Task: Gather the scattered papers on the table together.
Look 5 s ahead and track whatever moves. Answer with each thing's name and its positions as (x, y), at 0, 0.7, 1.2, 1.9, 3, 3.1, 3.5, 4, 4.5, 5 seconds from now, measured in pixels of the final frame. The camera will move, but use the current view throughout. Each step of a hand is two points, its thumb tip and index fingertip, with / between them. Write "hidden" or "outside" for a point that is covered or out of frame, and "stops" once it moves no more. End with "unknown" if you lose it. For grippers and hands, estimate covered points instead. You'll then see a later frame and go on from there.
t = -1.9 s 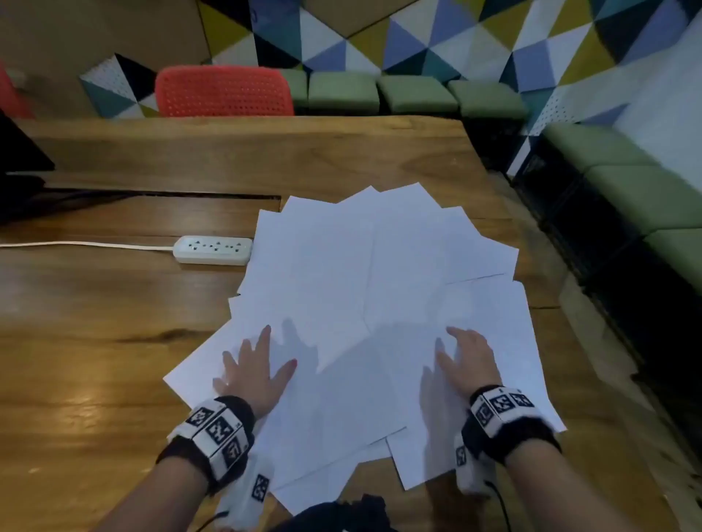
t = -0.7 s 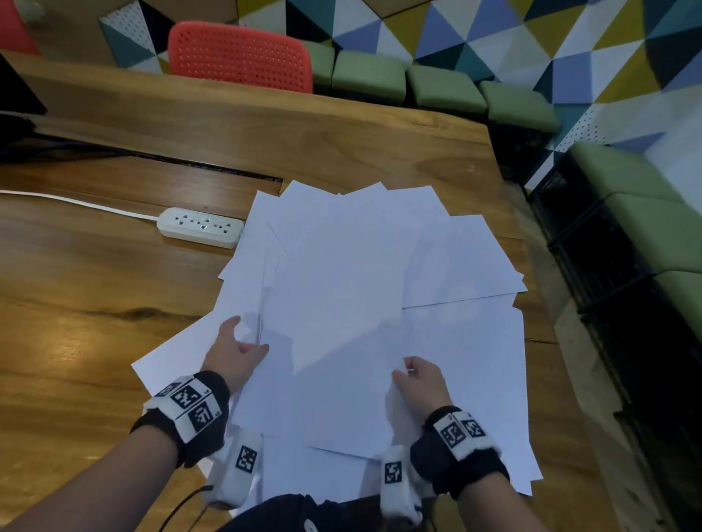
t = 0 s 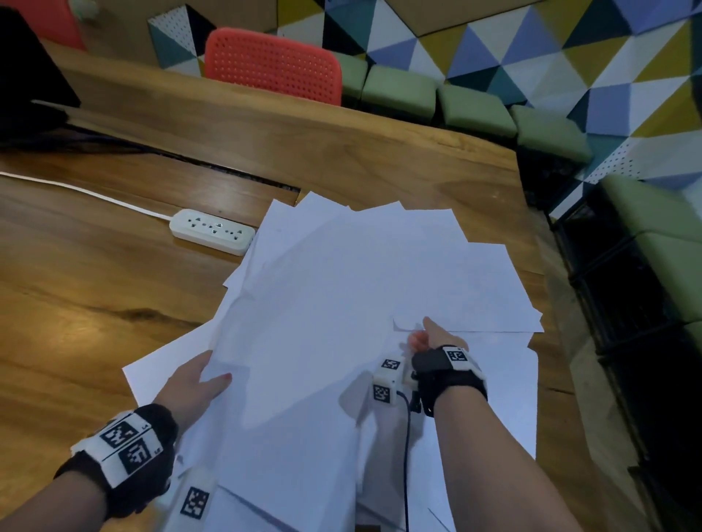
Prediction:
bunch of white paper sheets: (313, 356) (323, 370) (328, 375) (333, 382) (348, 390) (353, 391) (355, 392) (361, 391) (368, 384) (331, 404)
left hand: (232, 371)/(231, 359) (243, 377)/(242, 365) (261, 397)/(258, 373) (255, 394)/(232, 344) (266, 409)/(274, 391) (271, 417)/(281, 400) (259, 413)/(266, 393) (247, 410)/(256, 401) (253, 416)/(260, 407) (278, 394)/(272, 384)
right hand: (419, 324)/(417, 335) (430, 446)/(433, 439) (406, 465)/(407, 460) (465, 421)/(509, 417) (436, 455)/(431, 430) (428, 459)/(423, 434) (449, 452)/(445, 434) (514, 434)/(511, 422) (609, 396)/(630, 383) (404, 427)/(403, 409)

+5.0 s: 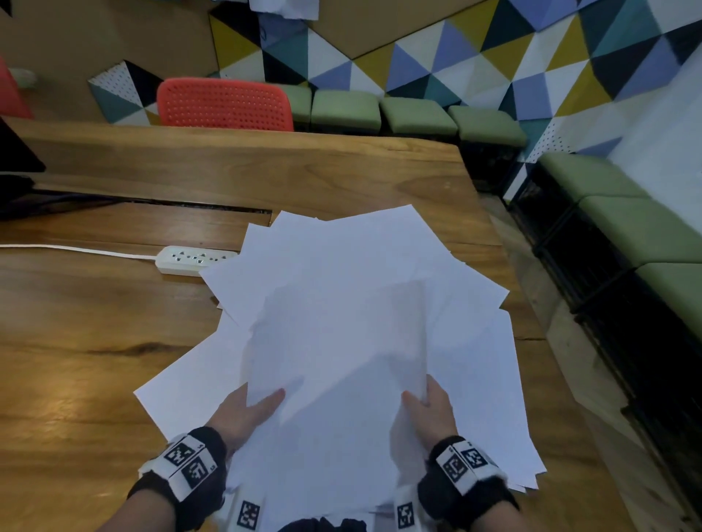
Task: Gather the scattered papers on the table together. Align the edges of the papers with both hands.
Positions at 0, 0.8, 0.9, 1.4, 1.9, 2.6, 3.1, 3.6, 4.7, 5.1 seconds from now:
bunch of white paper sheets: (338, 389) (342, 388) (347, 388) (343, 396) (336, 406) (347, 394) (383, 373) (395, 370) (401, 375) (395, 375)
left hand: (289, 387)/(281, 384) (286, 410)/(286, 379) (286, 409)/(286, 380) (280, 408)/(281, 384) (279, 412)/(281, 394) (304, 403)/(299, 373) (236, 304)/(223, 285) (220, 303)/(209, 291) (276, 333)/(248, 316) (282, 358)/(278, 347)
right hand: (406, 395)/(403, 381) (464, 282)/(442, 286) (457, 278)/(455, 285) (418, 334)/(418, 349) (399, 395)/(386, 383) (382, 411)/(382, 391) (435, 395)/(455, 396) (432, 391)/(471, 407) (434, 405)/(457, 414) (434, 395)/(456, 405)

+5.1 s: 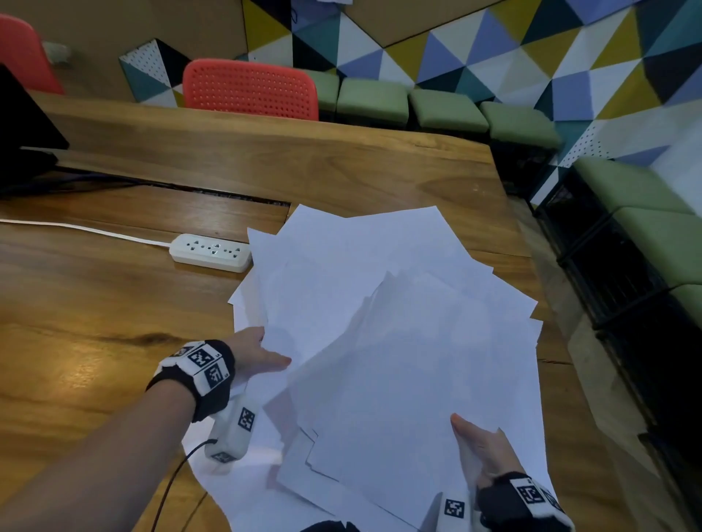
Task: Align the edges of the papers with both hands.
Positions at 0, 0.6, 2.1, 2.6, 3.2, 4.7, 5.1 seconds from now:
bunch of white paper sheets: (406, 389) (379, 386) (374, 355) (380, 359) (383, 359) (372, 400) (380, 399)
left hand: (290, 362)/(286, 350) (232, 338)/(232, 333) (196, 211)/(199, 227) (244, 235)/(245, 245) (295, 231)/(277, 260) (299, 400)/(304, 378) (316, 365)/(312, 348)
right hand: (447, 416)/(467, 424) (449, 413)/(480, 422) (437, 417)/(447, 412) (436, 425)/(448, 415) (433, 420)/(444, 417) (436, 411)/(452, 422) (413, 432)/(420, 417)

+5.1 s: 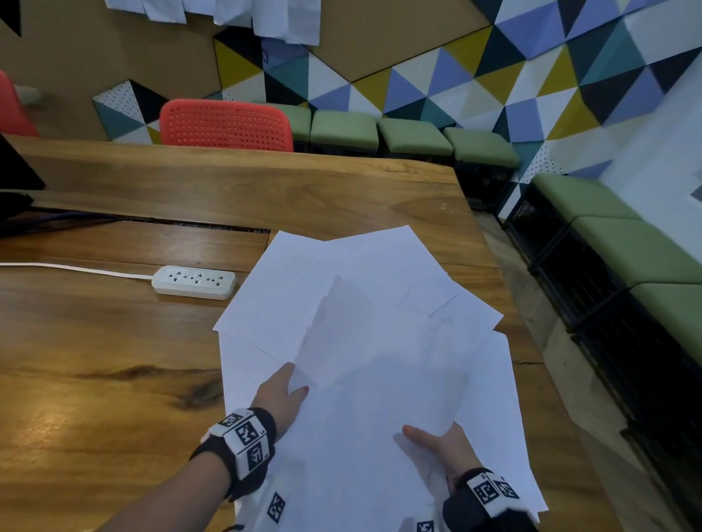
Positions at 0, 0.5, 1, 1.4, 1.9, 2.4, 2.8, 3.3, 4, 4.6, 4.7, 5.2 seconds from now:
bunch of white paper sheets: (367, 411) (357, 406) (347, 403) (344, 403) (280, 387) (297, 386) (311, 391) (298, 389) (308, 390) (327, 403) (330, 403) (346, 403)
left hand: (304, 384)/(299, 368) (309, 382)/(296, 369) (306, 424)/(307, 397) (309, 424)/(305, 399) (225, 407)/(225, 403) (231, 403)/(230, 398) (234, 404)/(234, 399) (225, 414)/(225, 407) (227, 416)/(230, 410) (250, 417)/(249, 413) (250, 417)/(247, 415) (262, 415)/(259, 412)
right hand: (401, 440)/(408, 426) (391, 427)/(397, 414) (396, 447)/(390, 408) (387, 391)/(394, 371) (444, 369)/(470, 374) (423, 376)/(432, 375) (436, 404)/(445, 404) (369, 329)/(418, 321) (419, 378)/(453, 333) (425, 393)/(465, 367) (433, 398)/(461, 379) (469, 417)/(484, 408)

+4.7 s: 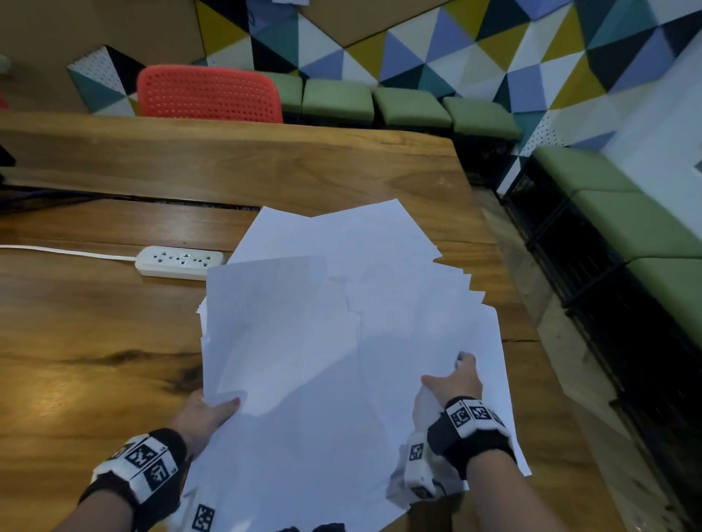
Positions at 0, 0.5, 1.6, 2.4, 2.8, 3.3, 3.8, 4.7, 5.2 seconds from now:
bunch of white paper sheets: (324, 384) (340, 384) (347, 374) (346, 361) (354, 347) (344, 377) (354, 374) (351, 367) (315, 379)
left hand: (242, 400)/(239, 398) (254, 398)/(252, 395) (254, 399)/(248, 395) (263, 394)/(255, 393) (261, 392)/(259, 392) (255, 401)/(256, 390) (251, 403)/(252, 396) (256, 401)/(255, 395) (270, 395)/(260, 387)
right hand: (428, 377)/(456, 358) (464, 396)/(479, 387) (486, 359)/(484, 355) (525, 308)/(520, 301) (460, 324)/(462, 311) (454, 418)/(448, 411) (486, 382)/(486, 385) (444, 347)/(453, 325) (390, 389)/(385, 380)

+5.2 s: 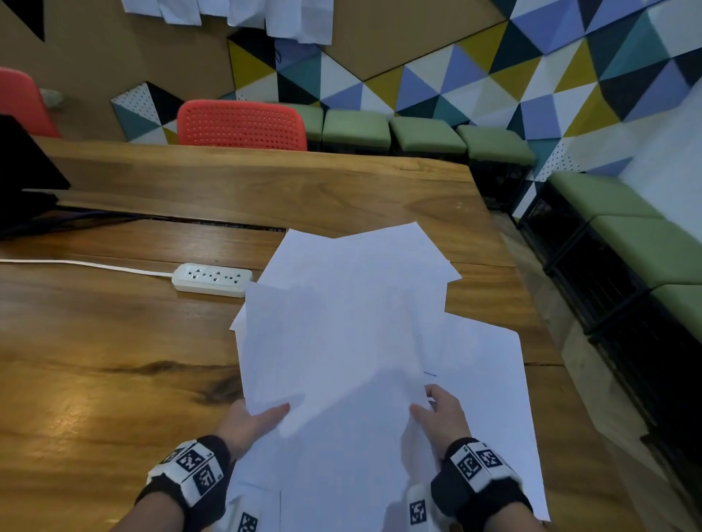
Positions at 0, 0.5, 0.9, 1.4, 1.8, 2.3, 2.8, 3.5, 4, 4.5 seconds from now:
bunch of white paper sheets: (340, 395) (353, 366) (371, 385) (406, 386) (405, 383) (403, 385) (402, 387) (407, 391) (405, 391) (379, 373)
left hand: (299, 409)/(286, 402) (288, 385)/(289, 368) (328, 408)/(324, 380) (272, 343)/(268, 331) (274, 324)/(243, 305) (262, 332)/(259, 331) (279, 342)/(245, 344) (315, 352)/(281, 336) (302, 372)/(298, 371) (227, 328)/(224, 330)
right hand: (413, 408)/(408, 399) (407, 386)/(416, 362) (411, 427)/(405, 407) (454, 417)/(464, 424) (456, 425)/(476, 435) (450, 431)/(474, 437) (451, 429)/(471, 437) (443, 420)/(471, 424) (448, 420)/(476, 421) (454, 420)/(478, 425)

